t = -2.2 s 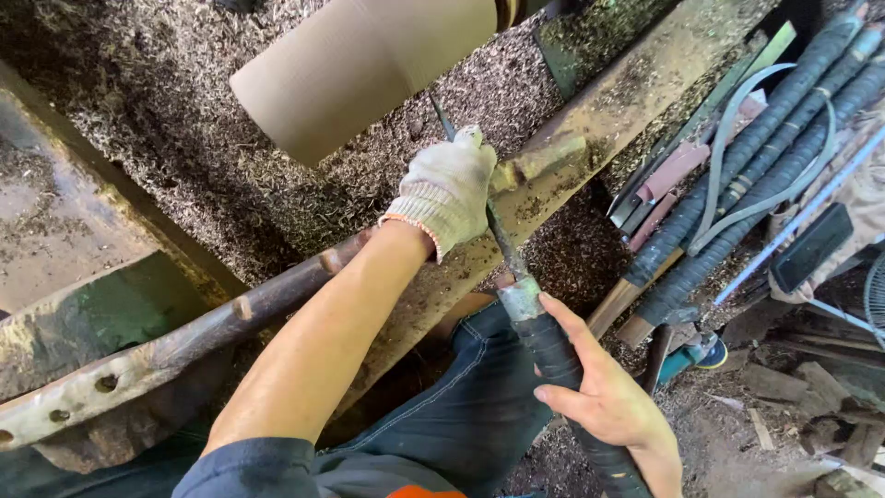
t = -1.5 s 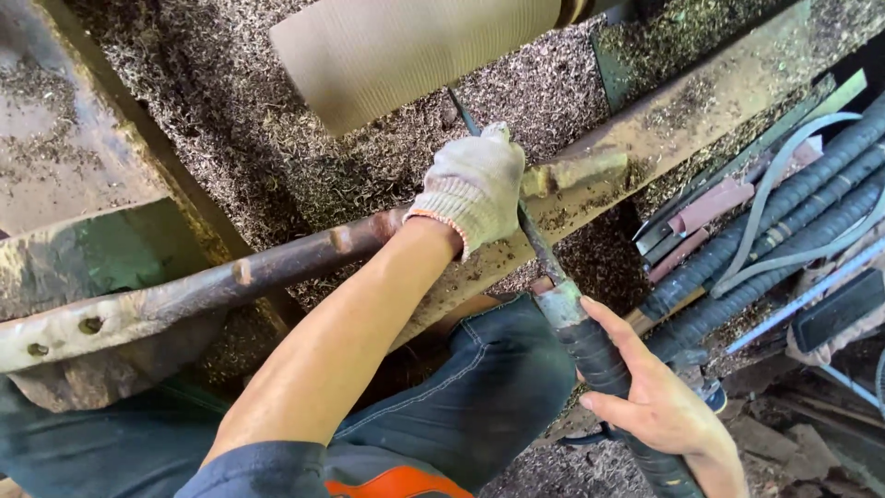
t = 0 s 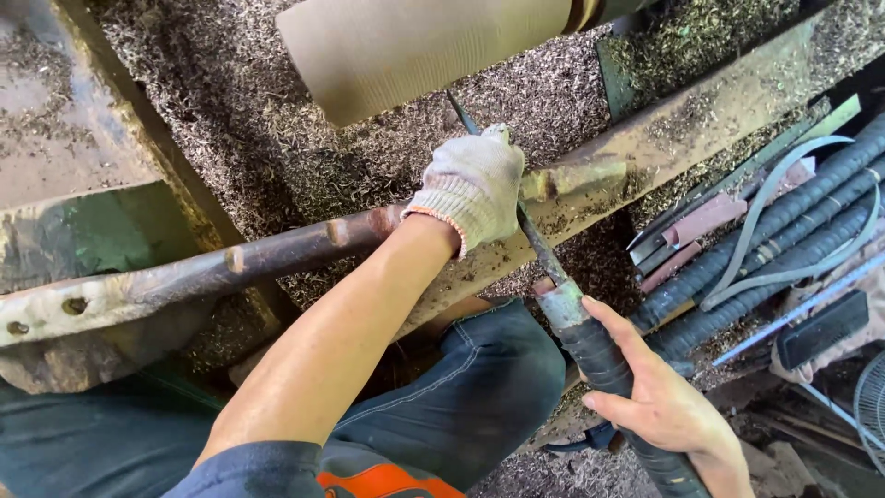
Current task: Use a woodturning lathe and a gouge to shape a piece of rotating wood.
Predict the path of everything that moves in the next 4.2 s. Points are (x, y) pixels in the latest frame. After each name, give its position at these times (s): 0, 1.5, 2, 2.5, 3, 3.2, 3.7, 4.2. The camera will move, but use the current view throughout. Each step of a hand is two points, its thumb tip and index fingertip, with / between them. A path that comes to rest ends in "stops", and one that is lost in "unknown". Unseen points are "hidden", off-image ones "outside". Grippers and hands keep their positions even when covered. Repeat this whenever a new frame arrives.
long gouge with black-wrapped handle: (597, 354) (605, 370) (629, 339) (603, 355) (558, 374) (545, 375) (559, 373) (606, 345)
left hand: (505, 208)/(499, 183) (513, 202)/(514, 173) (520, 198)/(508, 172) (513, 202)/(506, 173) (502, 210)/(501, 179) (499, 209)/(502, 181) (499, 206)/(504, 177) (513, 193)/(504, 165)
right hand: (589, 400)/(585, 297) (590, 415)/(592, 305) (623, 391)/(606, 283) (590, 407)/(593, 305) (537, 418)/(557, 321) (519, 420)/(548, 326) (534, 413)/(556, 315) (590, 389)/(589, 287)

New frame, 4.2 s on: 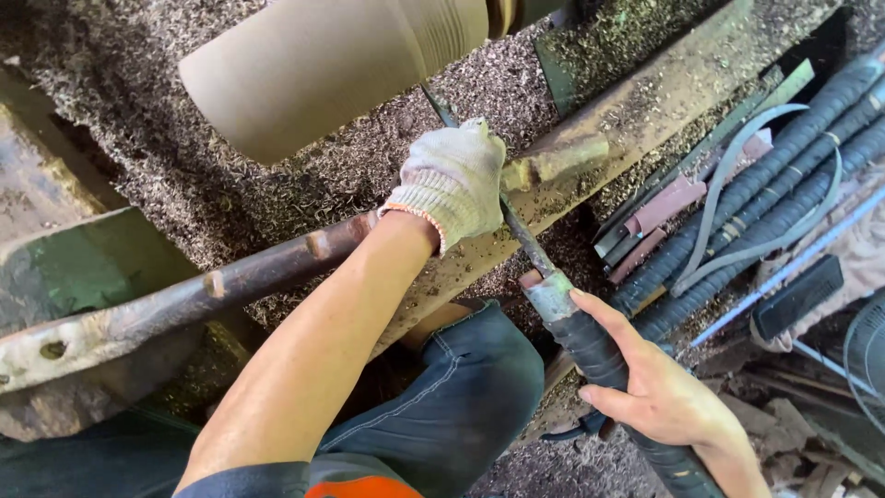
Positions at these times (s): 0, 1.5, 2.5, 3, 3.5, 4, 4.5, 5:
long gouge with black-wrapped handle: (595, 350) (533, 367) (547, 362) (527, 362) (556, 357) (560, 353) (523, 368) (521, 414)
left hand: (490, 206)/(478, 178) (468, 189)/(495, 140) (479, 185)/(488, 157) (479, 176)/(484, 148) (478, 178)/(483, 155) (475, 173)/(479, 149) (498, 150)/(480, 151) (446, 32)/outside
right hand: (584, 393)/(574, 292) (513, 403)/(526, 308) (529, 402)/(538, 303) (506, 402)/(520, 305) (540, 401)/(538, 295) (546, 397)/(549, 292) (501, 414)/(518, 313) (503, 461)/(523, 350)

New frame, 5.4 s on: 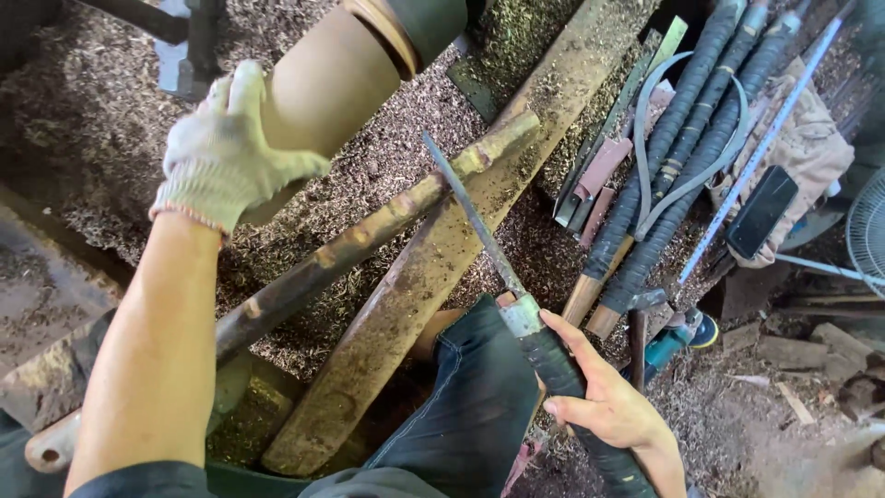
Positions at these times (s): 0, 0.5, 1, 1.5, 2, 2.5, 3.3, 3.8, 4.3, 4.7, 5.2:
long gouge with black-wrapped handle: (556, 367) (563, 338) (543, 339) (550, 333) (562, 316) (556, 334) (583, 377) (690, 409) (551, 417) (531, 411) (503, 406)
notched wooden tool-rest bar with holes: (288, 286) (288, 286) (288, 286) (288, 286) (288, 286) (288, 286) (288, 286) (288, 286) (323, 318) (280, 329) (242, 344)
left hand: (325, 167)/(253, 79) (436, 191)/(457, 146) (434, 225)/(430, 202) (431, 223)/(425, 201) (433, 220)/(421, 201) (453, 221)/(447, 189) (425, 169)/(412, 96) (320, 206)/(247, 108) (294, 365)/(264, 338) (364, 271)/(401, 219) (408, 229)/(406, 222)
right hand: (549, 410)/(539, 313) (560, 380)/(542, 279) (541, 381)/(517, 283) (555, 376)/(530, 289) (573, 359)/(532, 270) (555, 377)/(537, 288) (576, 414)/(580, 322) (662, 443)/(683, 324) (547, 451)/(543, 372) (563, 402)/(527, 360) (511, 446)/(512, 349)

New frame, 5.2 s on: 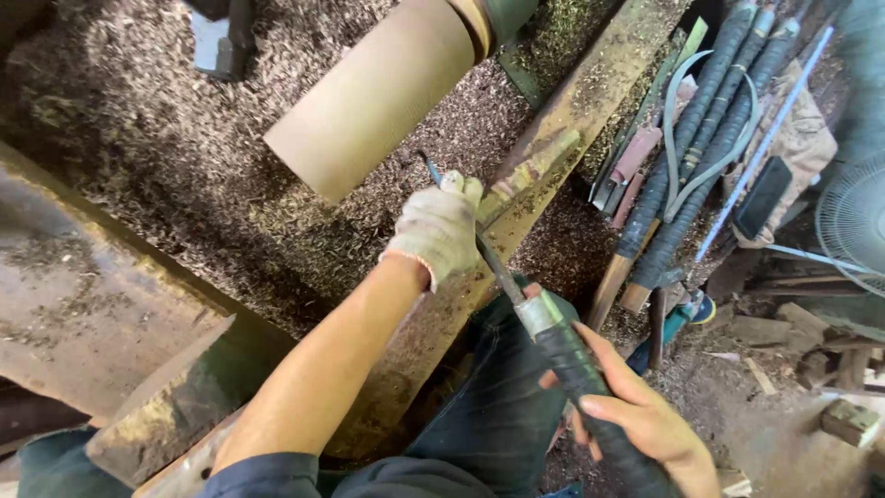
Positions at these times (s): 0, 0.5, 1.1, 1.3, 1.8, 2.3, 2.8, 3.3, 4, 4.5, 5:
long gouge with black-wrapped handle: (575, 368) (562, 361) (589, 338) (597, 327) (617, 298) (612, 292) (559, 360) (559, 359) (589, 317) (600, 295) (695, 341)
left hand: (474, 209)/(468, 202) (460, 242)/(455, 225) (474, 248)/(454, 219) (476, 248)/(456, 217) (480, 244)/(455, 214) (458, 232)/(449, 201) (458, 265)/(442, 227) (455, 264)/(444, 237) (469, 266)/(444, 240) (469, 263)/(443, 242) (454, 176)/(435, 107)
right hand: (588, 403)/(571, 319) (556, 410)/(555, 316) (587, 390)/(571, 298) (605, 382)/(577, 289) (631, 348)/(588, 261) (629, 337)/(582, 254) (565, 408)/(552, 313) (561, 406)/(545, 311) (605, 370)/(564, 281) (617, 341)/(565, 260) (682, 383)/(665, 303)

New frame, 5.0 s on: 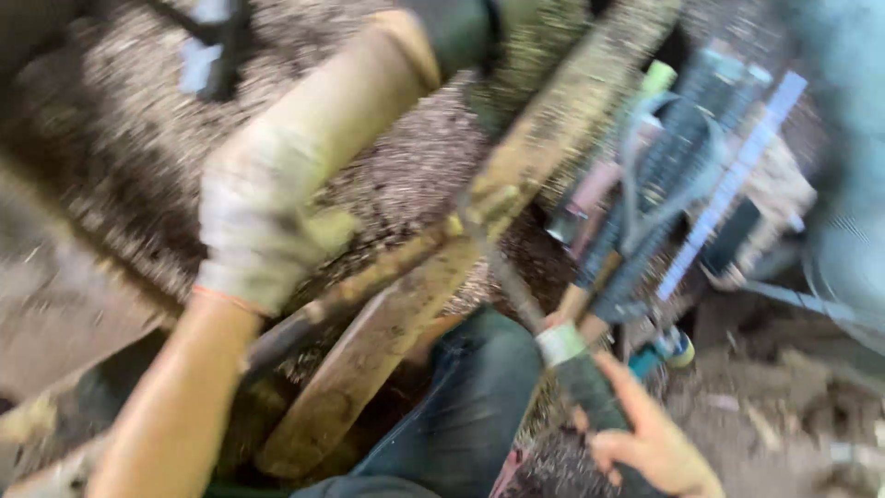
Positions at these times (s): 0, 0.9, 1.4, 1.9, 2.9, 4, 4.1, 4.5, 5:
long gouge with black-wrapped handle: (595, 396) (635, 167) (580, 156) stops
blue-white measuring tape strip: (730, 187) (730, 187) (708, 156) (609, 166) (247, 203) (245, 226) (238, 250) (511, 231) (668, 293)
left hand: (351, 218)/(317, 155) (302, 209)/(243, 121) unknown
right hand: (596, 438)/(594, 349) (580, 218)/(617, 180) (642, 248)/(636, 251) (536, 272)/(532, 265) (392, 109)/(401, 93) (416, 117)/(429, 97) (412, 161)/(446, 121) (548, 341)/(544, 337) (607, 287)/(628, 278)

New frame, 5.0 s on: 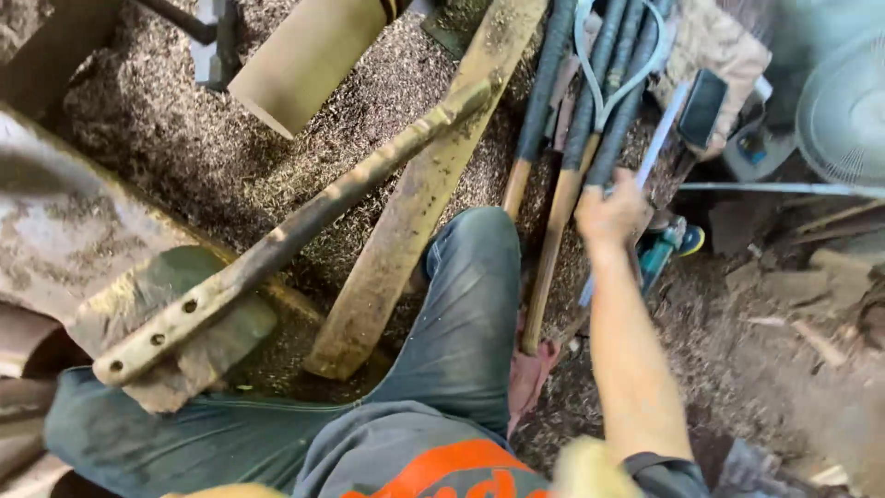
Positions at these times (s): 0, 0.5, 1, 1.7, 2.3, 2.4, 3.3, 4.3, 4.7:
long gouge with black-wrapped handle: (546, 76) (555, 100) (741, 219) (504, 373) (453, 363) (447, 362) (434, 353) (430, 348) (426, 352)
blue-white measuring tape strip: (647, 163) (618, 183) stops
notched wooden tool-rest bar with holes: (293, 232) (318, 277) (274, 290) (273, 289) (379, 221) stops
right hand: (595, 181)/(612, 168) (521, 201)/(546, 176) (750, 345)/(716, 327) (514, 398)/(502, 364) (447, 425)/(465, 337) (445, 425)/(464, 337) (438, 423)/(457, 342) (438, 417)/(453, 336) (435, 426)/(453, 343)

